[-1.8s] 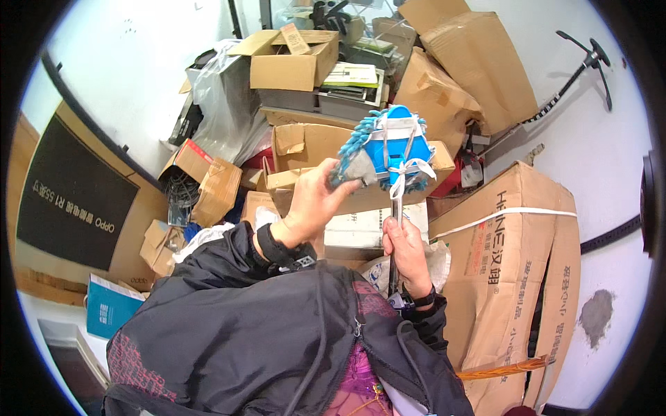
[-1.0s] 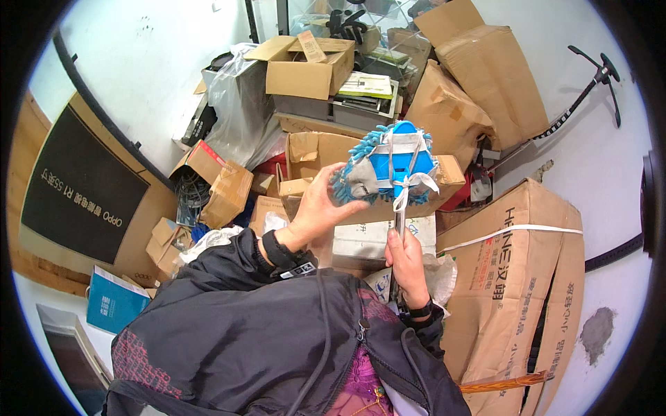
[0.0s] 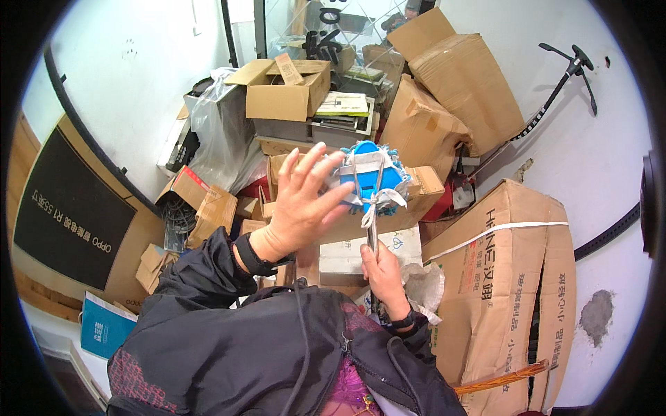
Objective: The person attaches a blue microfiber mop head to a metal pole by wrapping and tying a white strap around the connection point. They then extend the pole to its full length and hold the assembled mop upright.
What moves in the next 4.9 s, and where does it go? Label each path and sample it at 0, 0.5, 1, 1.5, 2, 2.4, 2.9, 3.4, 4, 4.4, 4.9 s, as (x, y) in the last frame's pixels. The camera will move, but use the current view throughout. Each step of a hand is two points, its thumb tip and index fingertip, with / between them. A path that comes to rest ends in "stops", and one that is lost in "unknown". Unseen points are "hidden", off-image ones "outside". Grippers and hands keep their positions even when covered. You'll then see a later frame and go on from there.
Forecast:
blue microfiber mop with metal pole: (371, 218) (367, 229) (367, 231) (370, 217) (369, 220) (367, 221) (372, 216) (369, 216) (363, 220) (385, 206) (387, 206)
left hand: (338, 204)/(347, 179) (377, 203)/(383, 192) (384, 197)/(390, 189) (347, 147)/(344, 140) (363, 148)/(361, 144) (367, 154)/(366, 152) (371, 141)/(371, 135) (352, 149)/(344, 151) (363, 152)/(365, 145) (315, 127)/(316, 125) (317, 182)/(304, 179)
right hand: (363, 247)/(365, 258) (357, 250)/(362, 254) (355, 252)/(362, 256) (361, 249)/(363, 260) (360, 251)/(363, 261) (358, 253)/(361, 260) (361, 246)/(363, 256) (358, 246)/(361, 255) (352, 247)/(357, 256) (375, 230)/(376, 244) (380, 228)/(377, 246)

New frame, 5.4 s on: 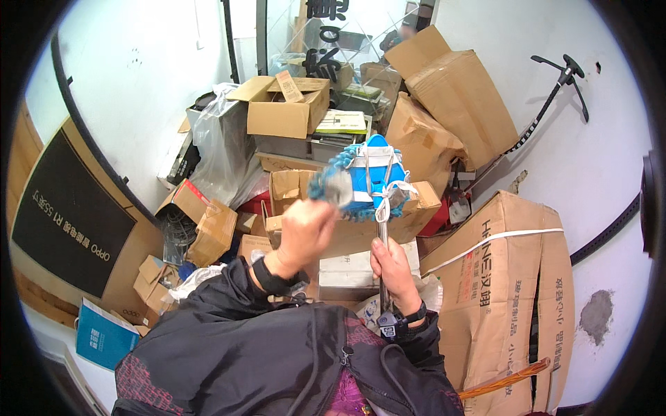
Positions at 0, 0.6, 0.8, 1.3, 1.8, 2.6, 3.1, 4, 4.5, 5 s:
blue microfiber mop with metal pole: (383, 220) (375, 218) (375, 217) (372, 222) (364, 213) (425, 174) (434, 116) (440, 105) (449, 91) (430, 100)
left hand: (341, 216)/(336, 217) (356, 237)/(352, 235) (341, 212)/(337, 213) (359, 139)/(356, 133) (362, 123)/(360, 121) (385, 326)/(386, 319) (437, 201)/(436, 219) (451, 163)/(449, 176) (454, 82)/(452, 93) (437, 101)/(437, 109)
right hand: (374, 239)/(374, 256) (365, 243)/(368, 254) (366, 245)/(370, 254) (363, 250)/(368, 260) (370, 320)/(373, 318) (411, 282)/(404, 292) (417, 297)/(431, 273) (390, 330)/(400, 327) (395, 323)/(401, 326) (395, 277)/(394, 289)

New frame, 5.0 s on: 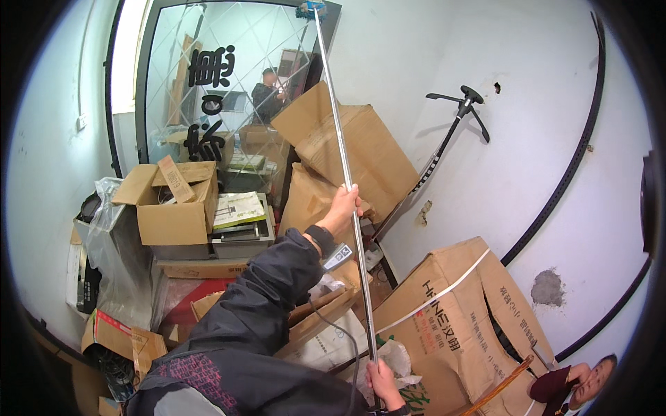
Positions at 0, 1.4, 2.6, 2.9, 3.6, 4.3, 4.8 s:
blue microfiber mop with metal pole: (349, 187) (363, 193) (217, 142) (245, 151) (384, 198) (388, 199) (369, 162)
left hand: (356, 185)/(356, 194) (375, 221)/(373, 230) (217, 108)/(214, 115) (261, 153)/(249, 153) (396, 223)/(376, 209) (418, 302)/(416, 302) (394, 232)/(394, 230)
right hand: (367, 365)/(368, 373) (381, 387)/(381, 384) (304, 289)/(309, 283) (333, 326)/(336, 321) (400, 396)/(402, 387) (409, 399)/(407, 393) (393, 379)/(389, 369)

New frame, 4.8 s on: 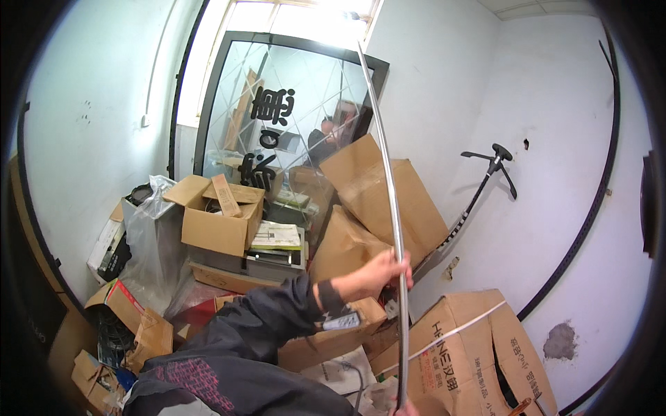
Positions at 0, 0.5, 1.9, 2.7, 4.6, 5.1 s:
blue microfiber mop with metal pole: (394, 203) (324, 116) (394, 138) (391, 158) (379, 137) (365, 146)
left hand: (406, 260)/(408, 260) (346, 135)/(343, 132) (415, 174)/(402, 165) (411, 176)/(404, 183) (390, 155)/(380, 155) (380, 176)/(373, 177)
right hand: (386, 410)/(385, 401) (347, 213)/(346, 210) (407, 239)/(410, 231) (406, 257)/(409, 247) (385, 226)/(380, 219) (377, 254)/(380, 241)

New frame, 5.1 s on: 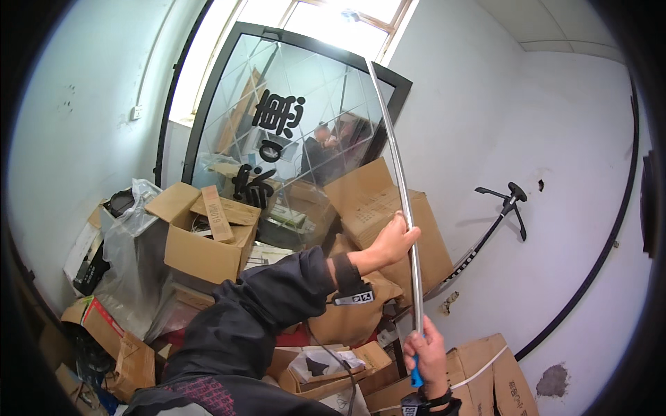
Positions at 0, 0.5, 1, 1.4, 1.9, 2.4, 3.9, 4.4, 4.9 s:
blue microfiber mop with metal pole: (404, 192) (373, 130) (418, 179) (442, 193) (451, 207) (429, 95) (412, 144) (407, 101) (351, 74)
left hand: (414, 227)/(404, 227) (383, 133)/(380, 143) (427, 207)/(422, 210) (454, 223)/(441, 222) (466, 241)/(452, 243) (398, 255)/(403, 233) (407, 244)/(429, 209) (359, 251)/(371, 212) (307, 292)/(311, 279)
right hand: (412, 330)/(411, 309) (402, 213)/(393, 206) (439, 297)/(430, 283) (460, 329)/(465, 308) (464, 370)/(474, 344) (433, 192)/(436, 177) (423, 250)/(409, 245) (404, 188)/(403, 192) (355, 139)/(349, 139)

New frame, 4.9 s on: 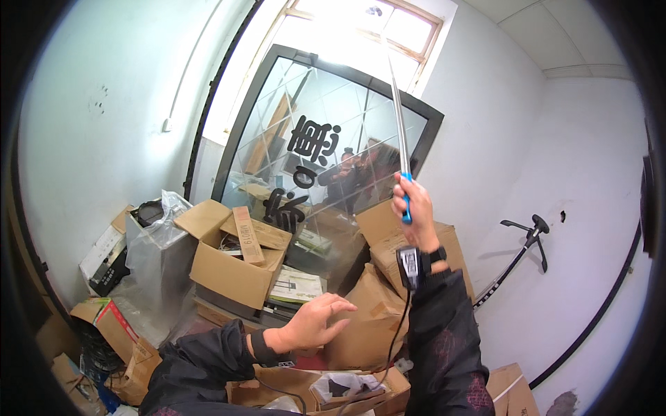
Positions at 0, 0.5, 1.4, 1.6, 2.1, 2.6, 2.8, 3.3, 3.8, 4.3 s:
blue microfiber mop with metal pole: (400, 112) (375, 139) (354, 131) (370, 117) (401, 148) (374, 223) (366, 244) (341, 220) (341, 233) (314, 225)
left hand: (347, 321)/(353, 309) (337, 284)/(339, 279) (386, 162)/(371, 147) (398, 137)/(389, 135) (441, 207)/(416, 173) (390, 253)/(394, 245) (391, 306)/(396, 304) (354, 253)/(360, 256) (373, 316)/(371, 319) (328, 265)/(332, 269)
right hand: (401, 177)/(394, 176) (377, 215)/(367, 216) (393, 200)/(386, 204) (411, 170)/(401, 178) (448, 266)/(447, 267) outside/(412, 414) outside (388, 404)/(390, 401) outside (356, 404)/(356, 399)

